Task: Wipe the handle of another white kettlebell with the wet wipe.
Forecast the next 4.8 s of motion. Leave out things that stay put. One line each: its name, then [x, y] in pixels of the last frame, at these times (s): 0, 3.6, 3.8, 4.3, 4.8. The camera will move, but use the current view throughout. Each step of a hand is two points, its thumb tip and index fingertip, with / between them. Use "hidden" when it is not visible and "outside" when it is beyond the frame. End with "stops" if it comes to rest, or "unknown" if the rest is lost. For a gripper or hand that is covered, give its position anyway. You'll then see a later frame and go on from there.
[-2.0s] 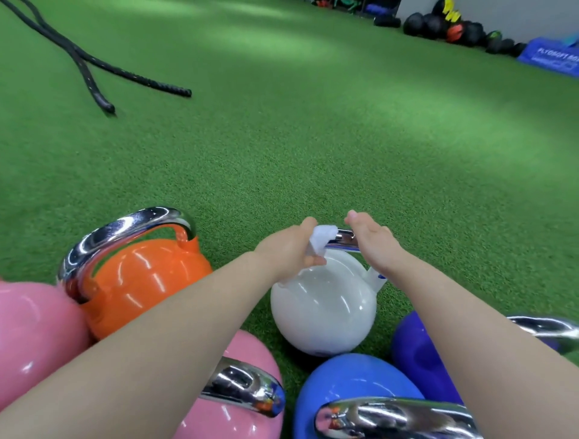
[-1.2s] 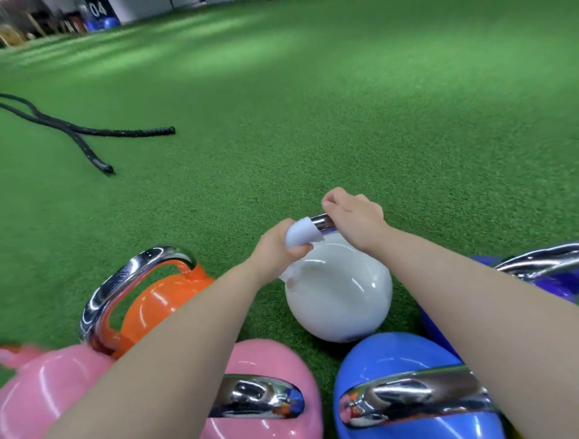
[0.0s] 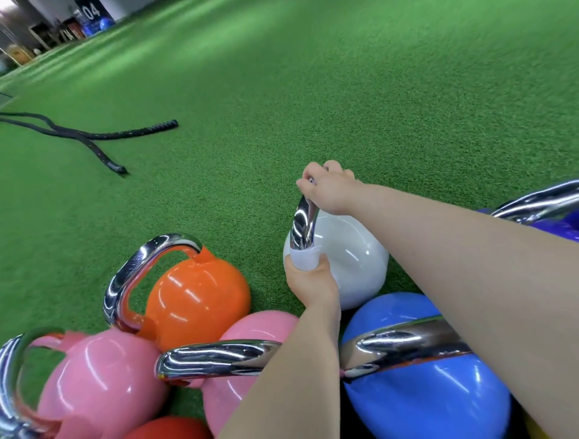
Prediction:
white wet wipe: [306, 258] [304, 259] [301, 250] [303, 259] [301, 236]
left hand: [323, 253]/[300, 245] [284, 254]/[311, 249] [269, 230]/[297, 239] [303, 280]/[317, 260] [299, 232]/[306, 237]
right hand: [302, 180]/[305, 185] [309, 252]/[299, 259] [316, 245]/[300, 247] [316, 267]/[301, 260] [303, 234]/[306, 237]

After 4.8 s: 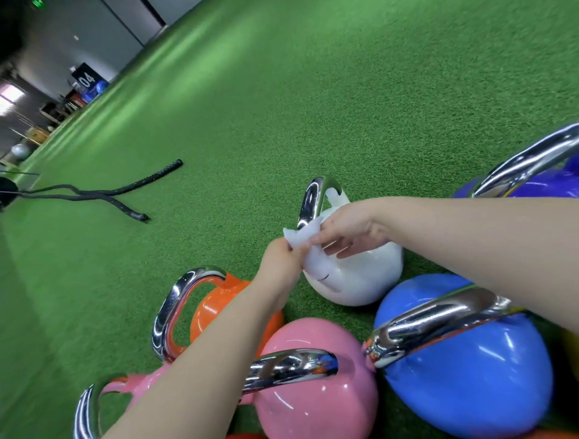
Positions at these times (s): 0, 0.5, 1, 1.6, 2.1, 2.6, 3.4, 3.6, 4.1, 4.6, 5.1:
white wet wipe: [308, 246] [311, 202] [309, 227] [282, 249] [322, 217] [307, 218] [309, 211] [308, 212] [314, 210] [325, 205] [317, 200]
white kettlebell with chrome handle: [353, 259] [350, 257] [354, 254] [341, 257] [332, 263] [328, 263] [323, 264] [321, 263] [324, 263] [328, 260] [343, 255]
left hand: [305, 242]/[313, 246] [338, 216]/[325, 220] [311, 242]/[307, 236] [292, 261]/[295, 252] [325, 226]/[311, 221] [320, 236]/[295, 208] [316, 232]/[309, 224] [316, 241]/[312, 236] [300, 215]/[299, 212] [316, 223]/[309, 218] [348, 213]/[346, 212]
right hand: [309, 243]/[312, 246] [310, 197]/[314, 223] [334, 192]/[341, 193] [342, 203]/[310, 198] [330, 232]/[329, 217] [336, 217]/[326, 210] [342, 214]/[321, 207] [340, 213]/[320, 208] [341, 212]/[311, 196] [353, 196]/[326, 178] [362, 186]/[345, 174]

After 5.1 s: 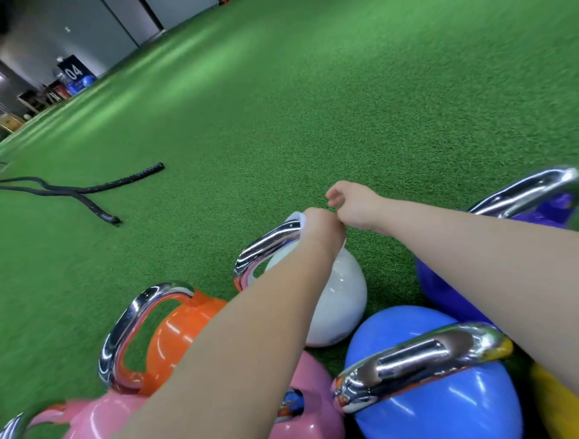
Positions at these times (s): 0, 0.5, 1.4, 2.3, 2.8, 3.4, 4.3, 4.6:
white wet wipe: [297, 220] [306, 235] [313, 223] [310, 218] [336, 228] [295, 228] [341, 218] [339, 220]
white kettlebell with chrome handle: [333, 291] [333, 291] [238, 304] [226, 313] [250, 308] [224, 325] [267, 309] [265, 312]
left hand: [327, 236]/[325, 234] [286, 259]/[283, 213] [216, 245]/[225, 245] [222, 250]/[238, 256] [253, 249]/[246, 246] [254, 249]/[244, 248] [271, 247]/[257, 253] [269, 251]/[255, 257]
right hand: [343, 210]/[327, 196] [317, 241]/[297, 229] [307, 238]/[310, 236] [308, 221]/[310, 225] [313, 239]/[338, 243] [295, 248]/[298, 242] [320, 237]/[332, 235] [316, 240]/[329, 236]

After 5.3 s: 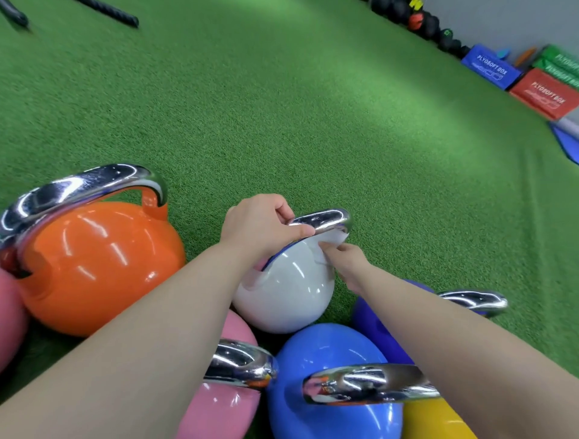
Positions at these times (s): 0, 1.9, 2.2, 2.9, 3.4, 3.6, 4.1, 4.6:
white wet wipe: [333, 238] hidden hidden [287, 243] [261, 239] [248, 245] [248, 241] [318, 217]
left hand: [314, 227]/[292, 222] [244, 178]/[238, 201] [244, 178]/[237, 200] [295, 222]/[289, 230] [264, 252]/[255, 245] [261, 256]/[250, 248] [266, 254]/[251, 225] [307, 213]/[305, 204]

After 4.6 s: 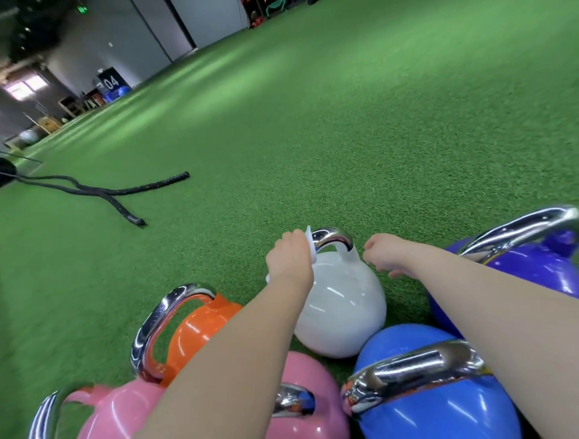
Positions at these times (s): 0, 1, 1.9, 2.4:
white wet wipe: [309, 244] [322, 240] [476, 250] hidden
left hand: [295, 249]/[294, 241] [337, 259]/[343, 249] [462, 191]/[478, 200] unknown
right hand: [364, 255]/[367, 254] [382, 255]/[377, 262] [449, 213]/[449, 248] unknown

